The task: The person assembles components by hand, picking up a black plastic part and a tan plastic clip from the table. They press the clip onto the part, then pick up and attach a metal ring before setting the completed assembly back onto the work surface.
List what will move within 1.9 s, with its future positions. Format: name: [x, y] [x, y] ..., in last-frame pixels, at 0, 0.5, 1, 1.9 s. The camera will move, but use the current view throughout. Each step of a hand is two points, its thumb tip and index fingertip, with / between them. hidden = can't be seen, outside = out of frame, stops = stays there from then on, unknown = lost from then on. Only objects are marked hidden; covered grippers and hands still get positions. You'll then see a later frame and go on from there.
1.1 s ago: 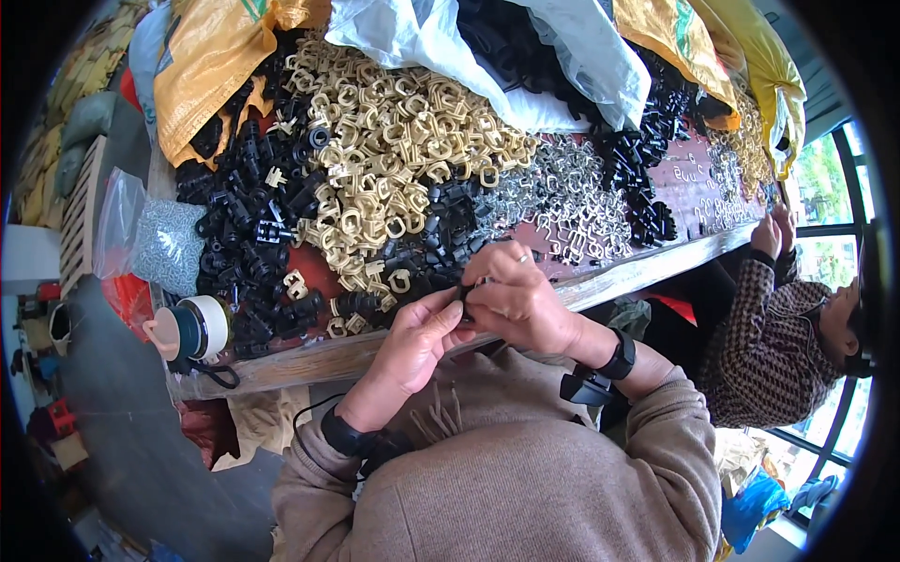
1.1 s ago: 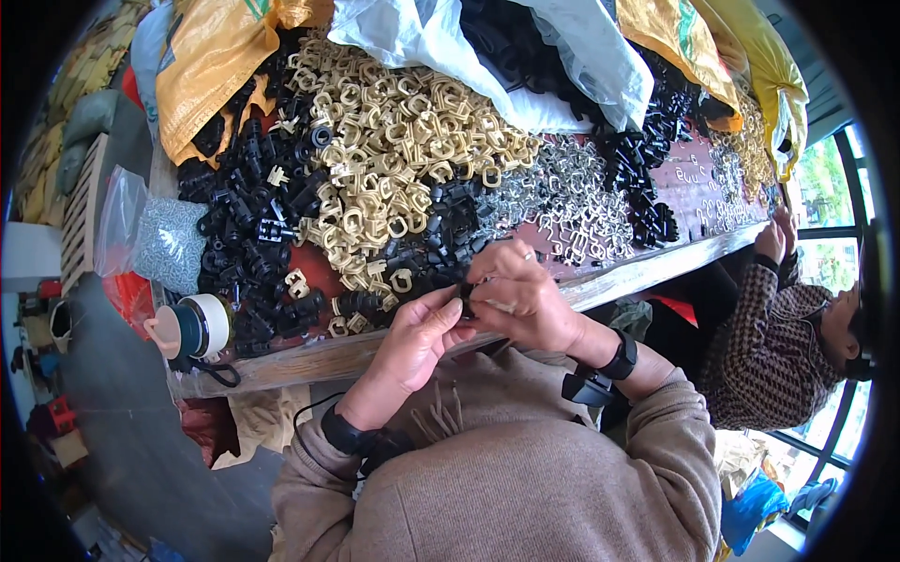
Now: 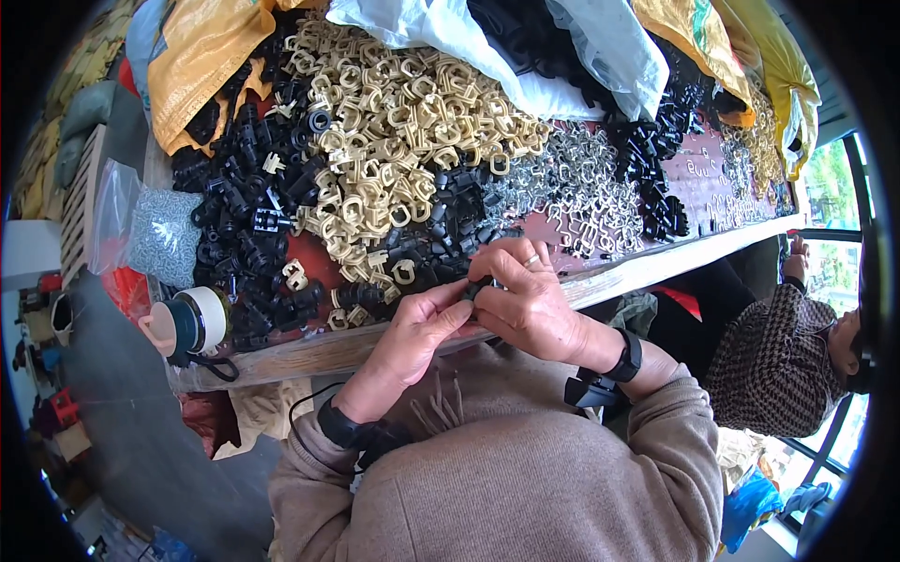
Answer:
black plastic part: [474, 295] [476, 297] [474, 292] [440, 300]
left hand: [464, 300]/[478, 282] [456, 299]/[475, 286] [454, 300]/[472, 290] [427, 297]/[438, 289]
right hand: [488, 317]/[493, 308] [500, 316]/[498, 302] [573, 230]/[575, 216] [591, 184]/[594, 188]

